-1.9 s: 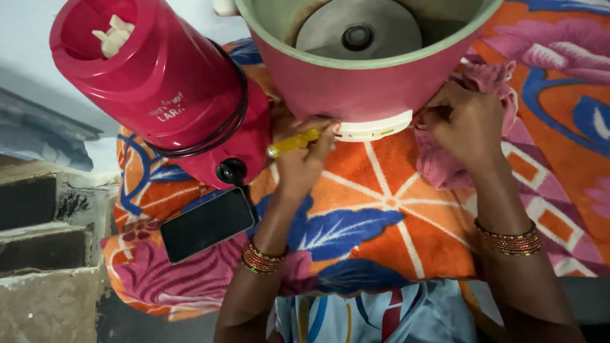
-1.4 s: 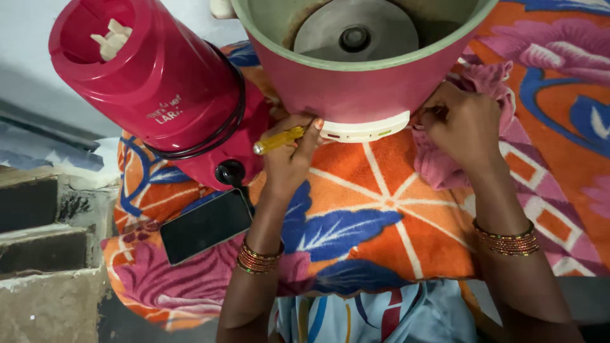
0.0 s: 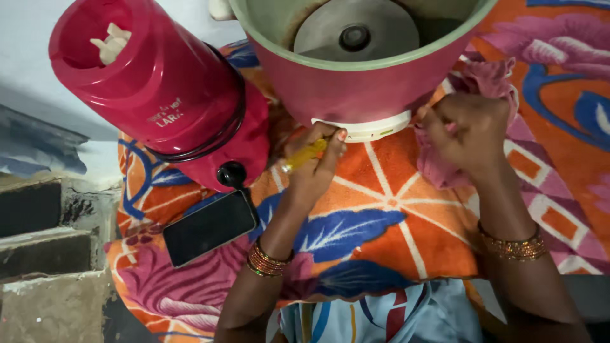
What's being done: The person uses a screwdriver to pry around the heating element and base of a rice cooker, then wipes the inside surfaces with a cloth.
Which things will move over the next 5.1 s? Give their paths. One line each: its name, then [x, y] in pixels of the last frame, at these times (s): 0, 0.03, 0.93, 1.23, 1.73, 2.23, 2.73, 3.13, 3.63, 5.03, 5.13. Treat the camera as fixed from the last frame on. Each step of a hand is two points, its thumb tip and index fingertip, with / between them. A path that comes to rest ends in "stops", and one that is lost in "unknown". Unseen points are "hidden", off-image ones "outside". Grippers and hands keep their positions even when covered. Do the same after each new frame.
yellow-handled screwdriver: [309, 152] [311, 152] [451, 115] [467, 111] [457, 111] [440, 114] [410, 134] [393, 143] [454, 116] [446, 121] [472, 108]
left hand: [343, 133]/[341, 143] [345, 133]/[342, 145] [335, 127]/[330, 131] [321, 115]/[307, 120] [337, 125]/[309, 139] stops
right hand: [422, 111]/[436, 120] [419, 113]/[435, 124] [463, 98]/[462, 106] [486, 94]/[481, 105] [467, 95]/[463, 107] [416, 112]/[421, 114] [383, 134]/[378, 130] [371, 143]/[367, 134] [437, 115]/[423, 114] [425, 121]/[418, 119] [454, 106]/[444, 101]

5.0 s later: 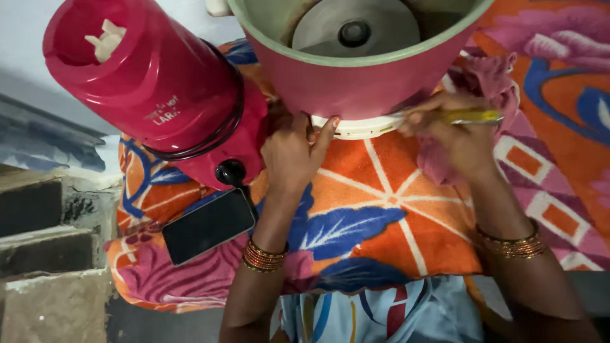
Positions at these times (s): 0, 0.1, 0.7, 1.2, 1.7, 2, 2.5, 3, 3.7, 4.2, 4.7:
yellow-handled screwdriver: [445, 117] [472, 104] [455, 108] [446, 116] [443, 117] [438, 116] [432, 122] [279, 74] outside [538, 114] [547, 120]
pink rice cooker with green rim: [357, 44] [357, 44] [357, 44] [357, 44] [357, 44] [357, 44] [357, 44] [358, 31] [369, 11] [409, 53] [416, 61]
left hand: [335, 120]/[308, 134] [334, 120]/[307, 135] [334, 120]/[307, 133] [335, 120]/[308, 132] [335, 120]/[308, 129] [334, 120]/[308, 135] [329, 114]/[306, 129] [303, 99]/[318, 104] [274, 103]/[293, 92] [284, 105]/[290, 89] [296, 136]/[305, 130]
right hand: [424, 118]/[417, 116] [453, 103]/[443, 97] [428, 109]/[423, 112] [420, 115]/[416, 120] [419, 115]/[414, 118] [413, 115]/[409, 116] [400, 120]/[397, 115] [261, 43]/[269, 14] [393, 50]/[405, 25] [466, 144]/[476, 114] [481, 81]/[499, 94]

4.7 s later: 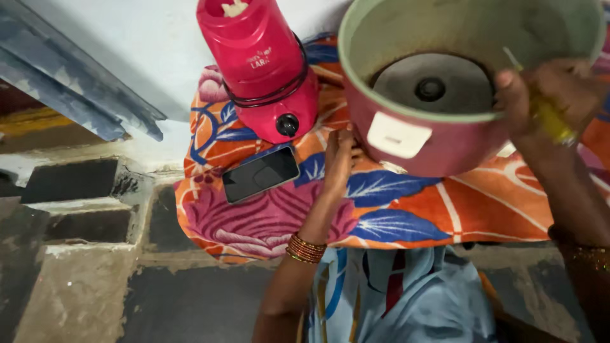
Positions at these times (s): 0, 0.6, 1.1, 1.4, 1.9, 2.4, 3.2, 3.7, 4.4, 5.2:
yellow-handled screwdriver: [543, 107] [573, 167] [558, 62] [539, 49] [534, 165] [467, 136] [433, 115] [430, 107] [432, 110] [472, 91]
pink rice cooker with green rim: [453, 81] [446, 98] [441, 70] [438, 61] [436, 49] [442, 50] [437, 55] [434, 52] [435, 52] [440, 50]
left hand: [346, 130]/[350, 132] [370, 74]/[367, 76] [348, 24]/[341, 56] [363, 25]/[347, 54] [416, 45]/[388, 66] [420, 45]/[402, 57] [416, 46]/[400, 58] [419, 45]/[402, 57] [421, 43]/[405, 57] [403, 44]/[392, 57]
right hand: [502, 78]/[513, 92] [537, 146]/[534, 134] [575, 82]/[555, 86] [555, 65]/[543, 63] [531, 183]/[523, 170] [518, 132]/[520, 134] [492, 86]/[511, 119] [480, 73]/[491, 115] [495, 69]/[492, 119] [528, 44]/[499, 107]

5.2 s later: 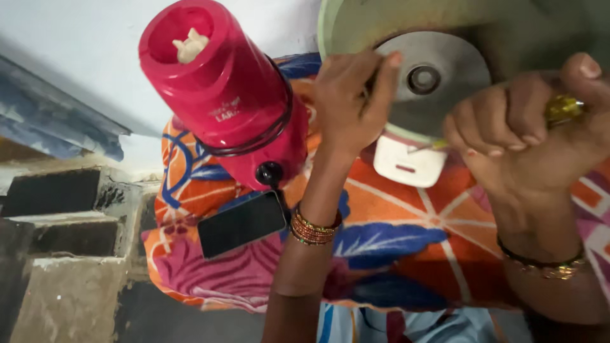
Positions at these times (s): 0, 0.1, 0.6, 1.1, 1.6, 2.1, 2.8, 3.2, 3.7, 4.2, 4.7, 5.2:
yellow-handled screwdriver: [500, 127] [511, 129] [512, 139] [512, 140] [506, 136] [495, 141] [465, 152] [459, 141] [471, 140] [448, 140] [476, 169] [539, 108]
pink rice cooker with green rim: [453, 62] [457, 59] [470, 63] [471, 62] [465, 61] [467, 58] [461, 52] [458, 53] [459, 48] [457, 51] [459, 54] [465, 60]
left hand: [403, 62]/[388, 77] [388, 59]/[380, 73] [409, 73]/[386, 101] [400, 70]/[379, 97] [397, 72]/[374, 98] [396, 68]/[374, 99] [395, 69]/[375, 97] [389, 73]/[372, 103] [391, 76]/[375, 98] [390, 76]/[372, 102] [388, 77]/[369, 107] [391, 78]/[370, 108]
right hand: [590, 68]/[539, 149] [608, 64]/[543, 145] [527, 82]/[521, 153] [541, 111]/[509, 163] [522, 119]/[506, 170] [545, 83]/[526, 156] [516, 103]/[504, 165] [513, 109]/[493, 168] [543, 88]/[525, 152] [500, 101]/[483, 159] [505, 95]/[484, 147] [514, 70]/[500, 102]

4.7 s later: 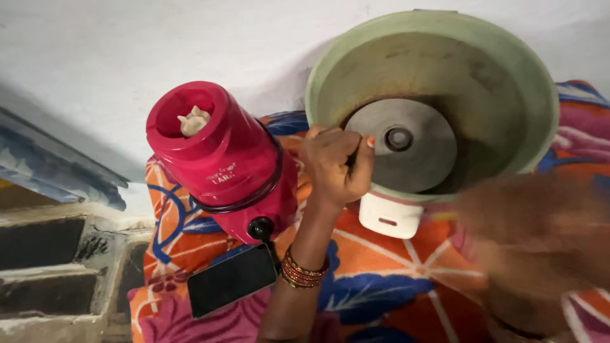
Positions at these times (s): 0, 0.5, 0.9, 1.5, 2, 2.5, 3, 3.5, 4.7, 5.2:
yellow-handled screwdriver: [450, 216] [496, 163] [432, 161] [398, 250] [398, 286] [481, 269] [357, 139] [345, 155] [347, 162] [345, 162]
pink rice cooker with green rim: [427, 118] [432, 123] [439, 125] [437, 161] [444, 172] [457, 175] [430, 173] [420, 172] stops
left hand: [370, 135]/[354, 159] [372, 135]/[356, 160] [378, 142]/[364, 160] [365, 192]/[344, 172] [322, 112]/[315, 71] [335, 139]/[332, 98] [317, 138]/[313, 96] [317, 136]/[311, 98] stops
right hand: [466, 155]/[455, 197] [472, 132]/[464, 157] [408, 147]/[419, 148] [386, 248]/[397, 243] [371, 277]/[397, 268] [439, 282]/[455, 233] [378, 151]/[361, 136] [355, 165]/[351, 156] [354, 168]/[342, 161] [348, 168]/[343, 161]

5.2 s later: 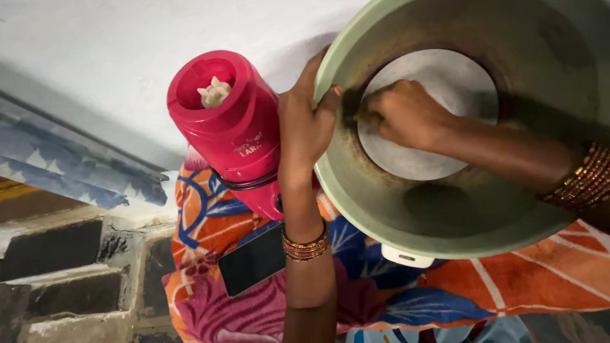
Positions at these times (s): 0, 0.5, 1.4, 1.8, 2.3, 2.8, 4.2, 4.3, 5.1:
yellow-handled screwdriver: [366, 117] [363, 124] [367, 133] [369, 134] [370, 133] [366, 135] [367, 107] [375, 94] [405, 35]
right hand: [370, 123]/[364, 117] [370, 119]/[362, 115] [368, 133]/[368, 130] [373, 138]/[368, 138] [378, 139]/[371, 137] [384, 136]/[376, 136] [379, 119]/[369, 108] [385, 105]/[371, 81] [398, 49]/[424, 38]

